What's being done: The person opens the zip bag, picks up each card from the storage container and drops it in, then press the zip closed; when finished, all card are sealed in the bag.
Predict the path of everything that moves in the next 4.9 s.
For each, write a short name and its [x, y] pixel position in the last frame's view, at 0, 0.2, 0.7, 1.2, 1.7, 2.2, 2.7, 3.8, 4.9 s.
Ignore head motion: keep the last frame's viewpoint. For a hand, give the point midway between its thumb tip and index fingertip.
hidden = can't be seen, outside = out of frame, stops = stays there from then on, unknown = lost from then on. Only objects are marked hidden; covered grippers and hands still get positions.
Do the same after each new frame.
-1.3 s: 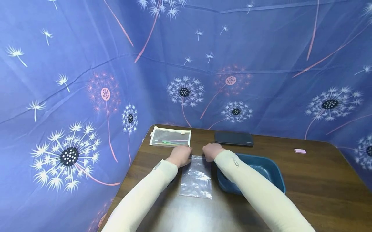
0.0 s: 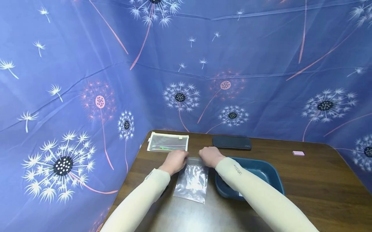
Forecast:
clear plastic zip bag: [192, 180] [194, 177] [197, 170] [200, 166] [203, 168] [204, 168] [203, 165] [202, 159] [205, 162]
left hand: [188, 161] [188, 158] [191, 155] [193, 151] [203, 162] [208, 163] [204, 164] [206, 169] [192, 174]
right hand: [208, 161] [208, 159] [209, 159] [212, 164] [215, 166] [215, 167] [209, 171] [215, 169] [228, 164]

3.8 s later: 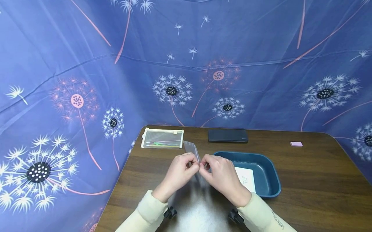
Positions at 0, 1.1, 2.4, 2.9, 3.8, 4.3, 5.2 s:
clear plastic zip bag: [194, 158] [197, 161] [198, 168] [198, 163] stops
left hand: [198, 168] [184, 173] [193, 153] [191, 148] [188, 158] [194, 160] [191, 153]
right hand: [207, 167] [222, 162] [210, 162] [210, 166] [217, 164] [210, 165] [213, 165]

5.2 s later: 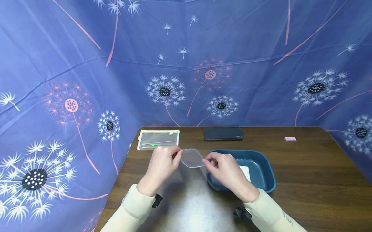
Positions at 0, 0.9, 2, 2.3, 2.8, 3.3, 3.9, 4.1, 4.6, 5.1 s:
white paper card with handwriting: [245, 173] [245, 173] [237, 177] [238, 177] [238, 175] [241, 174] [235, 168] [229, 158] [219, 146] [208, 150]
right hand: [208, 164] [239, 157] [240, 174] [240, 173] [241, 171] [245, 168] [243, 160] [240, 150] [233, 139] [221, 143]

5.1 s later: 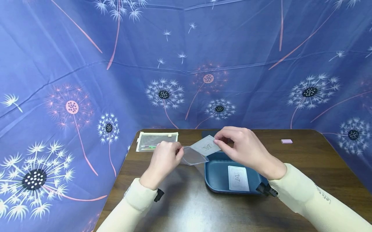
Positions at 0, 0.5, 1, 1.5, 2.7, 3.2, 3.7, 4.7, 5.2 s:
white paper card with handwriting: [206, 146] [200, 154] [195, 157] [192, 158] [190, 159] [190, 158] [192, 158] hidden hidden
right hand: [219, 143] [211, 151] [205, 156] [201, 158] [197, 161] [199, 155] [211, 150] [233, 158] [241, 167]

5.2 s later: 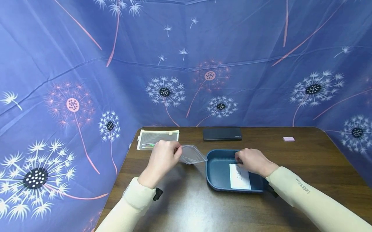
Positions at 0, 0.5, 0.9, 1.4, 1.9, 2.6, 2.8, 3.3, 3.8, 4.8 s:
white paper card with handwriting: [240, 177] [239, 175] [238, 174] [240, 173] [241, 171] [245, 174] [245, 174] [242, 166] [236, 156] [210, 153]
right hand: [242, 165] [242, 173] [242, 172] [244, 169] [246, 164] [248, 166] [250, 165] [247, 158] [241, 146] [219, 141]

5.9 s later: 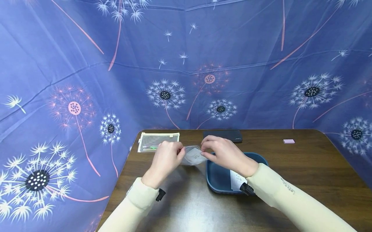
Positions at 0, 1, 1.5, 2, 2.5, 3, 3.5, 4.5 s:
right hand: [206, 156] [201, 160] [202, 160] [201, 159] [206, 154] [220, 151] [229, 150] [240, 163]

